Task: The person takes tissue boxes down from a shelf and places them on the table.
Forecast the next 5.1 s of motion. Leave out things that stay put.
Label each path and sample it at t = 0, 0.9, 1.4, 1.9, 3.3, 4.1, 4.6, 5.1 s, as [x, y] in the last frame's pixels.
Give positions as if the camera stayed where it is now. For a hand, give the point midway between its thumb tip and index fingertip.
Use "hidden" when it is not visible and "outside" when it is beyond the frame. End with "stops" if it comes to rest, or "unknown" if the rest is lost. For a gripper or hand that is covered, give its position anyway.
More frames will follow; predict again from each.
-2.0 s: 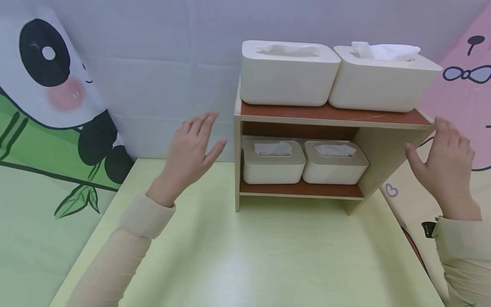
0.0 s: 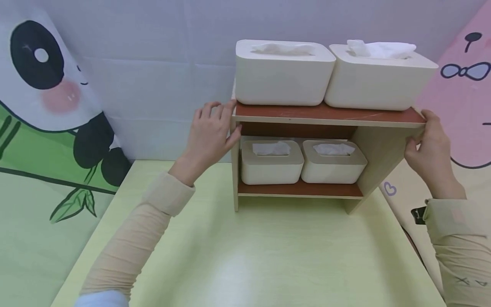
wooden shelf with red-brown boards: [316, 139] [311, 140] [299, 140] [288, 140] [277, 138] stops
left hand: [231, 114] [225, 116] [209, 115] [196, 114] [187, 115] [175, 87] [184, 54] [204, 37]
right hand: [409, 123] [402, 124] [390, 125] [378, 123] [366, 120] [355, 107] [351, 104] [349, 107]

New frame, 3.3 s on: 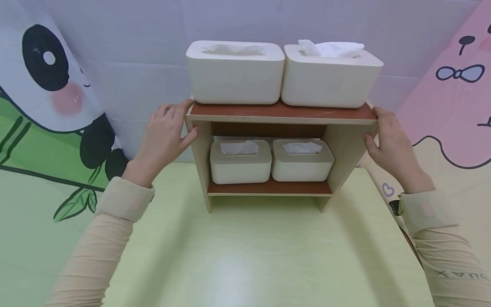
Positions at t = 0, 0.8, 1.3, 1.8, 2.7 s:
left hand: [189, 115] [178, 88] [186, 56] [205, 40] unknown
right hand: [362, 121] [352, 108] [347, 105] [346, 108] unknown

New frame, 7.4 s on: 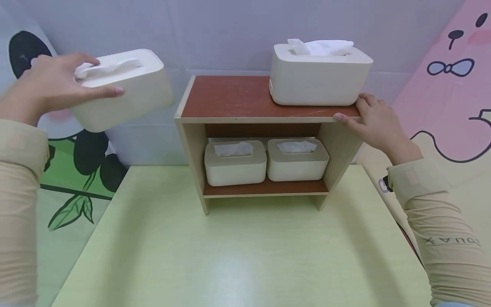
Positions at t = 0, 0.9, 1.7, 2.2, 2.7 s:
cream tissue box with flat tissue: [121, 90] [143, 137] [160, 171] [165, 183] [169, 192]
left hand: [101, 79] [130, 129] [148, 166] [154, 180] [160, 188]

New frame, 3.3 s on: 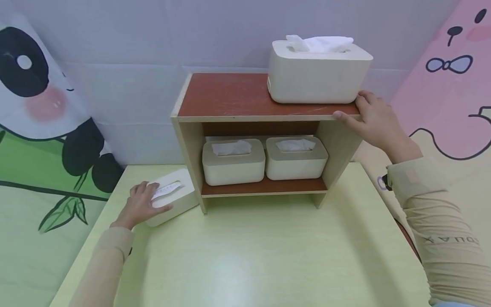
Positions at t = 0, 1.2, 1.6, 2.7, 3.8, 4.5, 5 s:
cream tissue box with flat tissue: [169, 197] [164, 192] stops
left hand: [159, 195] [151, 193] [148, 191] [143, 155] [164, 82] [221, 64] [253, 54]

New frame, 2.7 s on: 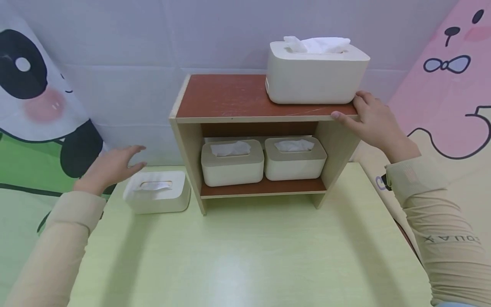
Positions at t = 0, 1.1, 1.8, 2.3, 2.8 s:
left hand: [141, 156] [162, 83] [219, 65] [251, 56] [276, 50]

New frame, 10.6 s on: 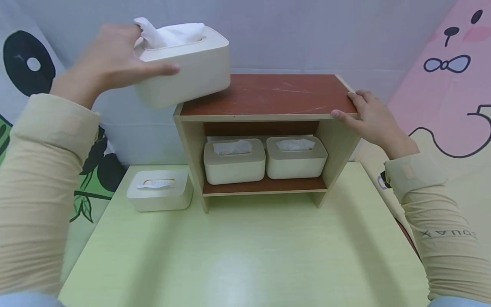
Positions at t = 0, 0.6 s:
cream tissue box with protruding tissue: [182, 65] [148, 72]
left hand: [154, 53] [116, 63]

